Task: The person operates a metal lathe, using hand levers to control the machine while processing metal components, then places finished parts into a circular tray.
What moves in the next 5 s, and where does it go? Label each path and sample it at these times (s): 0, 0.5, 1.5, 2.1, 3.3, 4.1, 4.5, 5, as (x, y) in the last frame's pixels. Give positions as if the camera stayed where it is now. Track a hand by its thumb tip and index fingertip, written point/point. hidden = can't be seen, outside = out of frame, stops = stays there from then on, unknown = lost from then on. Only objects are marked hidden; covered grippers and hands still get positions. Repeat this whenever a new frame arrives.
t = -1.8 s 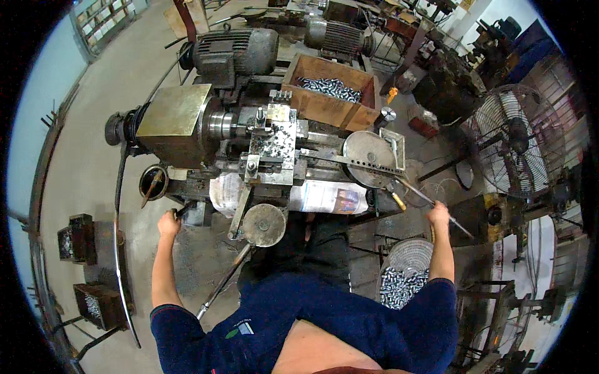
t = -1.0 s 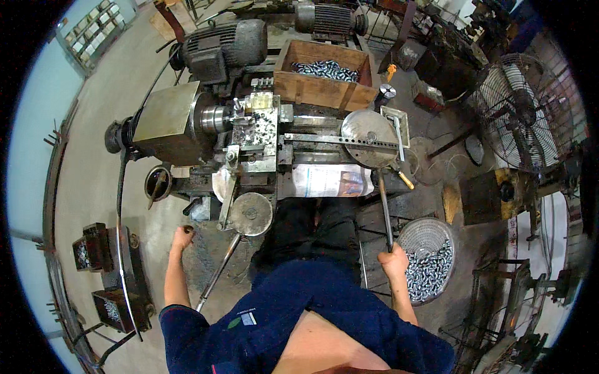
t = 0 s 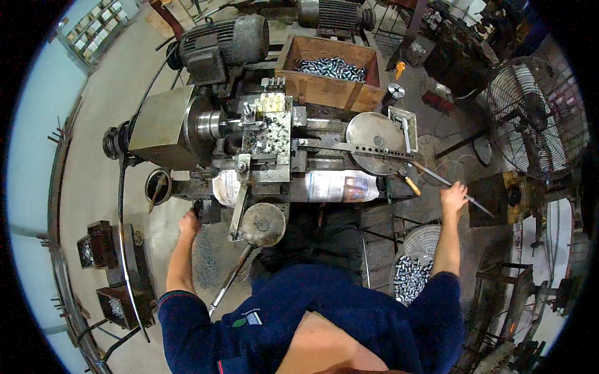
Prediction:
long curved collet lever: (121, 234) (121, 234) (137, 243) (136, 219) (143, 220) (191, 272) stops
small metal component: hidden hidden hidden hidden (433, 251) (287, 203) (251, 208) (244, 209)
left hand: (202, 217)/(194, 214) (166, 215)/(165, 212) (149, 253)/(143, 255) (148, 234)/(149, 234) (155, 230)/(152, 234) (228, 190)/(230, 189) (241, 207)/(242, 204) (241, 219)/(239, 215)
right hand: (445, 190)/(458, 181) (314, 151)/(309, 127) (236, 141)/(238, 132) (332, 107)/(334, 87) (426, 254)/(431, 254) (295, 232)/(296, 219) (272, 244)/(275, 238) (267, 228)/(252, 214)

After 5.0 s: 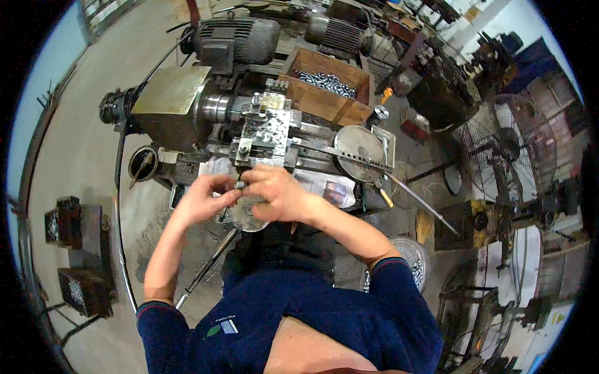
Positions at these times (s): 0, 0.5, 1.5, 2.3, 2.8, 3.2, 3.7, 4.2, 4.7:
long straight steel feed lever: (421, 202) (421, 202) (421, 202) (416, 214) (369, 232) (385, 230) (418, 207) stops
long curved collet lever: (119, 215) (118, 217) (97, 210) (97, 210) (97, 210) (97, 210) (97, 210) (97, 210) (113, 206)
lathe carriage with tool block: (267, 133) (267, 133) (267, 133) (262, 136) (255, 131) (253, 132) (254, 138) (269, 128) (269, 128)
small metal component: (240, 185) (236, 109) (235, 111) (235, 111) (235, 111) (235, 111) (235, 111) (235, 111) (224, 108)
left hand: (235, 195)/(232, 191) (122, 238)/(110, 225) (123, 203)/(116, 197) (159, 226)/(155, 220) (162, 234)/(161, 230) (166, 210)/(162, 205) (183, 200)/(174, 204) (170, 203)/(164, 198) (121, 216)/(110, 223)
right hand: (257, 207)/(246, 191) (241, 125)/(242, 118) (283, 135)/(279, 118) (410, 220)/(417, 216) (363, 262)/(371, 257) (386, 250)/(391, 248) (402, 210)/(414, 197) (312, 151)/(309, 133) (232, 129)/(231, 122)

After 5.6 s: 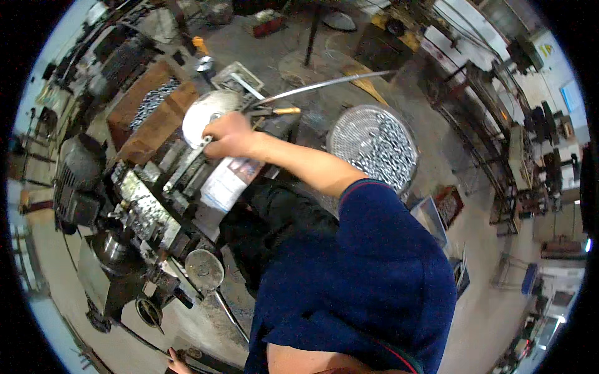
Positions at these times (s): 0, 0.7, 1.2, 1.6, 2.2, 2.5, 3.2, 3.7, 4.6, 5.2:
long straight steel feed lever: (318, 86) (318, 86) (318, 86) (318, 86) (318, 86) (318, 86) (318, 86) (318, 86) (326, 130) (310, 155)
long curved collet lever: (154, 348) (147, 345) (147, 345) (147, 345) (147, 345) (147, 345) (181, 364) (172, 367) stops
lathe carriage with tool block: (150, 208) (150, 208) (150, 208) (150, 208) (150, 208) (150, 208) (150, 208) (150, 208) (163, 200) (158, 207)
small metal component: hidden (361, 140) (215, 195) (162, 263) (161, 283) (125, 224) stops
left hand: (166, 345)/(170, 346) (166, 340)/(166, 341) (141, 296)/(140, 290) (161, 273)/(167, 265) (160, 294)/(166, 294) (153, 346)/(148, 345) (196, 373)/outside (177, 331)/(175, 332) (221, 327)/(220, 328) (187, 306)/(180, 306)
right hand: (213, 147)/(209, 134) (361, 140)/(365, 135) (242, 219)/(223, 210) (200, 285)/(185, 281) (179, 290)/(170, 288) (140, 233)/(134, 228) (135, 231)/(132, 224) (155, 196)/(142, 191) (340, 141)/(343, 133) (328, 169)/(333, 162)

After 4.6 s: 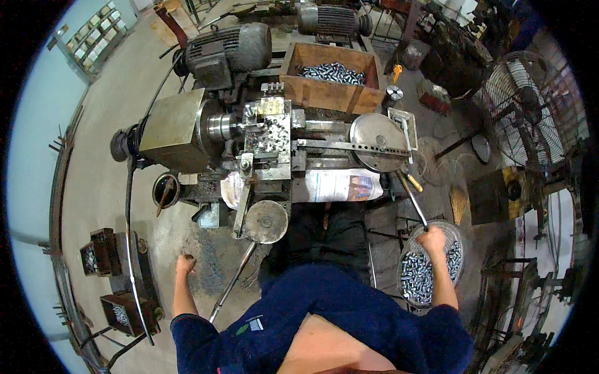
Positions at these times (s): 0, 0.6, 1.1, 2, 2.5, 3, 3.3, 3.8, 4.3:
long straight steel feed lever: (423, 220) (402, 226) (450, 186) stops
long curved collet lever: (128, 238) (128, 238) (128, 238) (128, 238) (150, 242) (141, 217) (139, 220) (136, 216) (143, 203)
small metal component: hidden hidden hidden hidden hidden hidden hidden (423, 254) (368, 195)
left hand: (195, 259)/(193, 258) (194, 219)/(188, 213) (207, 217)/(200, 221) (122, 226)/(118, 225) (158, 249)/(152, 254) (148, 229)/(149, 235) (147, 227)/(147, 234) (147, 223)/(147, 230) (175, 194)/(181, 198)
right hand: (423, 235)/(429, 232) (401, 245)/(407, 244) (446, 187)/(450, 186) (243, 143)/(241, 133) (248, 135)/(251, 128) (391, 150)/(392, 129) (445, 245)/(448, 244) (426, 251)/(429, 253) (371, 210)/(371, 199)

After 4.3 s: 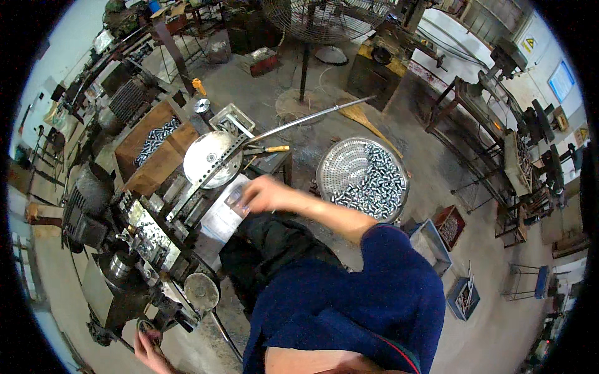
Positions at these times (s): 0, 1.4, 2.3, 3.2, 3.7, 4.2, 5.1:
long straight steel feed lever: (311, 118) (311, 118) (311, 118) (322, 141) (294, 187) (318, 131) (309, 125)
long curved collet lever: (131, 349) (175, 371) outside outside outside outside outside
lathe carriage with tool block: (152, 234) (152, 234) (152, 234) (174, 216) (164, 229) (172, 225) (153, 233)
small metal component: (242, 201) (131, 246) (125, 249) stops
left hand: (139, 327)/(146, 325) (186, 370)/outside outside (197, 343)/(192, 343) (189, 331)/(185, 331) (189, 313)/(188, 321) (150, 365)/(147, 365)
right hand: (257, 208)/(251, 201) (144, 248)/(139, 241) (141, 248)/(132, 244) (326, 148)/(329, 138) (319, 207)/(324, 199) (323, 132)/(328, 126) (143, 253)/(133, 247)

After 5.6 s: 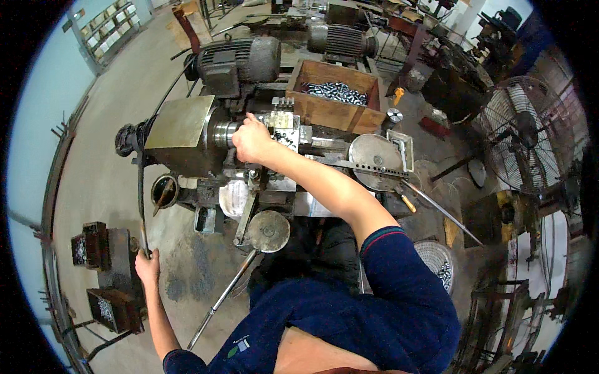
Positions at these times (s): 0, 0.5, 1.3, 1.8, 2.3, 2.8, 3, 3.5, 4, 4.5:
long curved collet lever: (145, 238) (139, 222) (130, 226) (143, 236) (143, 256) (143, 256) (143, 256) (143, 256) (145, 252) (122, 248)
small metal component: hidden hidden hidden (415, 275) (287, 205) (271, 208) (263, 205) (239, 136) (242, 136) (234, 139)
left hand: (154, 250)/(148, 255) (148, 233)/(149, 237) (140, 230)/(138, 234) (150, 244)/(141, 239) (265, 198)/(276, 204) (272, 204)/(269, 220) (266, 205)/(265, 220) (134, 239)/(132, 231) (144, 263)/(138, 259) (148, 233)/(142, 228)
right hand: (246, 151)/(248, 144) (373, 142)/(373, 122) (406, 275)/(411, 276) (415, 267)/(421, 268) (308, 230)/(295, 213) (285, 232)/(274, 217) (280, 228)/(268, 216) (253, 151)/(252, 143) (251, 149)/(252, 141) (292, 159)/(285, 143)

